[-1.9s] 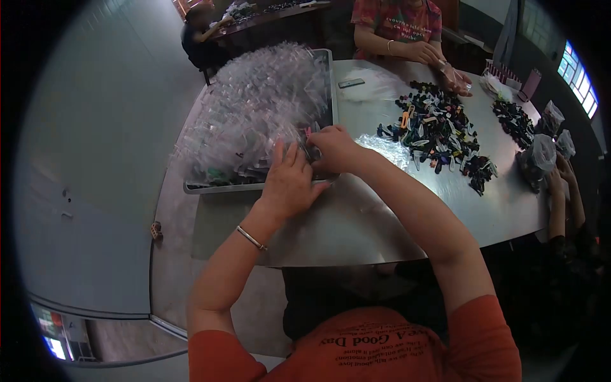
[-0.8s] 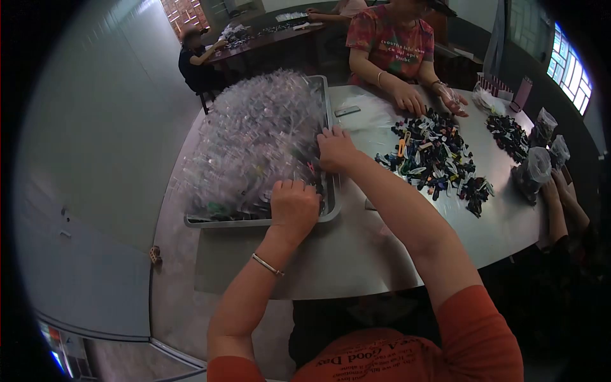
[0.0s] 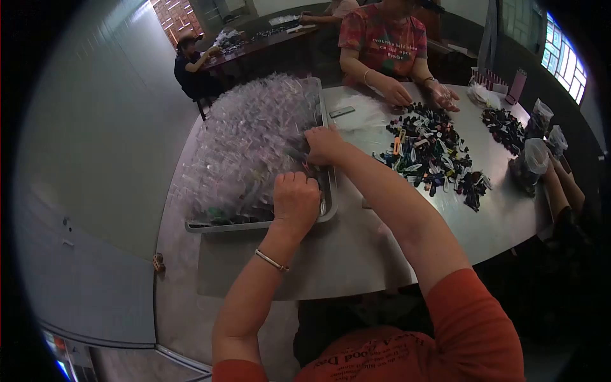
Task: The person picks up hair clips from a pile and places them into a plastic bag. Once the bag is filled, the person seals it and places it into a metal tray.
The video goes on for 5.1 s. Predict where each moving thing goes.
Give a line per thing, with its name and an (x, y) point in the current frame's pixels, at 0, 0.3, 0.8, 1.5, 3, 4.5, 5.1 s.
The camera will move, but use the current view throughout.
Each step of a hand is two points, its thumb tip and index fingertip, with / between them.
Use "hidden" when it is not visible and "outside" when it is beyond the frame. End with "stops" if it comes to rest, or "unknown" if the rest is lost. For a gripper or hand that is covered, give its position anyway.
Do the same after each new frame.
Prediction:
small clear plastic bag: hidden hidden hidden hidden (395, 204) (396, 196) (406, 185)
left hand: (317, 194)/(310, 189) (311, 191)/(306, 187) (324, 190)/(318, 173) (351, 198)/(343, 190) (394, 196)/(388, 187) (383, 178)/(385, 185) (398, 186)/(400, 196)
right hand: (310, 155)/(310, 139) (326, 153)/(319, 134) (384, 194)/(378, 170) (432, 224)/(429, 215) (406, 195)/(397, 195) (410, 190)/(406, 187) (420, 187)/(419, 176)

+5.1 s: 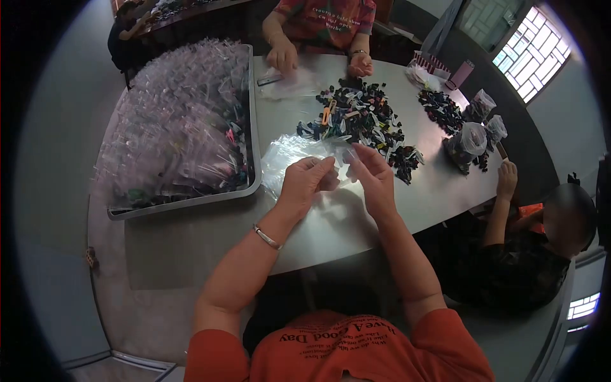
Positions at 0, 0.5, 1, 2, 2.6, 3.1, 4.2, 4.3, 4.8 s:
small clear plastic bag: (337, 157) (335, 165) (335, 166) (271, 150) (273, 152) (289, 160) (322, 163) stops
small flat metal bar: (320, 175) (320, 175) (320, 175) (320, 175) (325, 153) (330, 166) (280, 169) stops
left hand: (328, 157)/(330, 167) (330, 158)/(335, 174) (339, 166)/(342, 185) (260, 125)/(274, 113) (263, 128)/(279, 114) (281, 135)/(299, 124) (310, 151)/(330, 150) (310, 150)/(332, 148) (317, 154)/(332, 155)
right hand: (353, 159)/(351, 148) (351, 173)/(354, 154) (357, 167)/(354, 158) (355, 162)/(357, 150) (330, 164)/(336, 156) (322, 165)/(322, 153) (331, 177)/(336, 153) (332, 180)/(334, 160) (332, 170)/(329, 157)

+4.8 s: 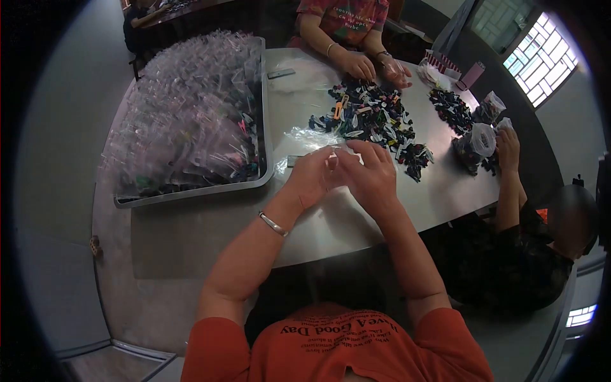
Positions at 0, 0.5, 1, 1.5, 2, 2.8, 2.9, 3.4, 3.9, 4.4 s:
small clear plastic bag: (336, 159) (328, 157) (327, 170) (335, 168) (327, 167) stops
dark blue hair clip: hidden hidden hidden hidden hidden (409, 166) (409, 167) (346, 179) (321, 162) (324, 163)
left hand: (329, 148)/(345, 149) (320, 137)/(340, 142) (322, 140)/(332, 140) (316, 139)/(335, 144) (311, 133)/(328, 142) (310, 134)/(329, 143) (308, 133)/(329, 141) (301, 134)/(330, 140) (300, 141)/(329, 144) (305, 142)/(334, 146)
right hand: (345, 164)/(343, 151) (334, 163)/(333, 154) (334, 159)/(337, 152) (348, 177)/(358, 152) (409, 177)/(415, 172) (410, 170)/(415, 169) (412, 168)/(417, 168) (362, 185)/(359, 179) (384, 171)/(392, 168) (421, 182)/(423, 179)

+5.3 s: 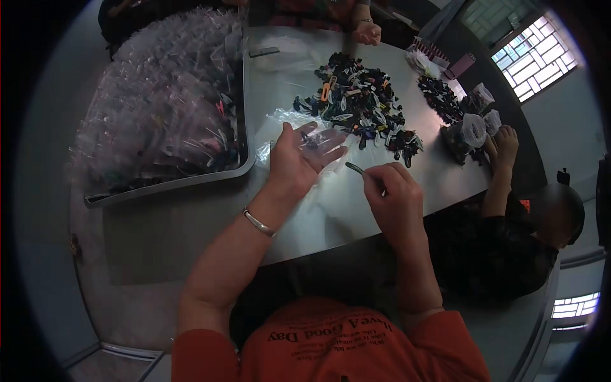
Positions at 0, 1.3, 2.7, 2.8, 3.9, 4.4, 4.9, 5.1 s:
small clear plastic bag: (318, 149) (333, 142) (319, 154) (321, 154) (319, 154) (310, 149) stops
dark green hair clip: (354, 168) (324, 141) hidden hidden hidden hidden hidden hidden
dark brown hair clip: hidden hidden hidden (411, 158) (335, 164) (316, 145) hidden hidden
left hand: (283, 123)/(315, 124) (315, 126)/(333, 125) (299, 120)/(320, 133) (302, 121)/(322, 133) (286, 121)/(324, 129) (283, 123)/(320, 128) stops
right hand: (371, 177)/(372, 175) (363, 150)/(371, 140) (398, 166)/(410, 156) (406, 165)/(415, 159) (351, 173)/(354, 170) (328, 161)/(332, 152) (401, 166)/(411, 155) (400, 159)/(407, 152)

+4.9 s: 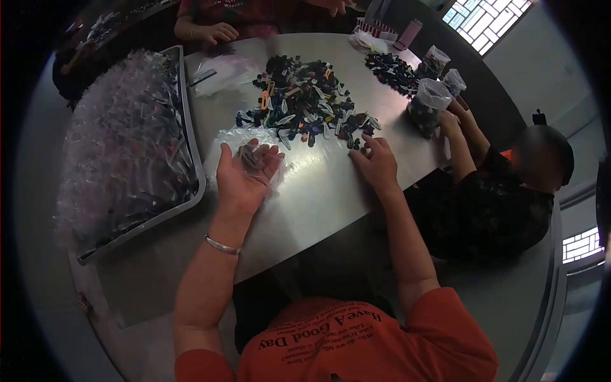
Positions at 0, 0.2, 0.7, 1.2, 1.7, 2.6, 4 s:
right hand: (356, 152)/(365, 138) (354, 145)/(361, 136) (344, 133)/(345, 125) (308, 138)/(307, 132) (307, 140)/(305, 135) (372, 129)/(372, 124) (367, 132)/(369, 131)

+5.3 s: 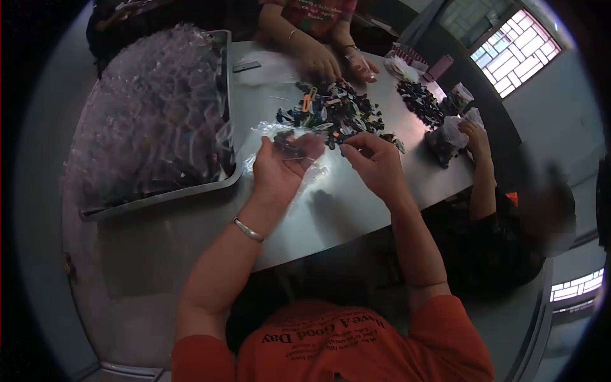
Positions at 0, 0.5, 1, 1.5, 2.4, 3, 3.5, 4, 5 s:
small clear plastic bag: (293, 149) (296, 153) (298, 152) (300, 152) (305, 138) (309, 130) (312, 140) (309, 127) (212, 98)
black hair clip: hidden (381, 156) (369, 148) (326, 151) hidden hidden hidden hidden hidden
left hand: (265, 137)/(296, 135) (279, 135)/(298, 139) (279, 135)/(297, 138) (277, 137)/(304, 138) (279, 133)/(302, 129) (292, 134)/(301, 132) (318, 149)/(308, 127) (306, 133)/(302, 132) (216, 101)/(208, 111)
right hand: (345, 149)/(347, 146) (382, 159)/(384, 155) (372, 151)/(372, 146) (332, 157)/(335, 148) (321, 136)/(324, 119) (323, 118)/(336, 85) (331, 137)/(322, 109) (320, 126)/(322, 107) (325, 134)/(323, 125)

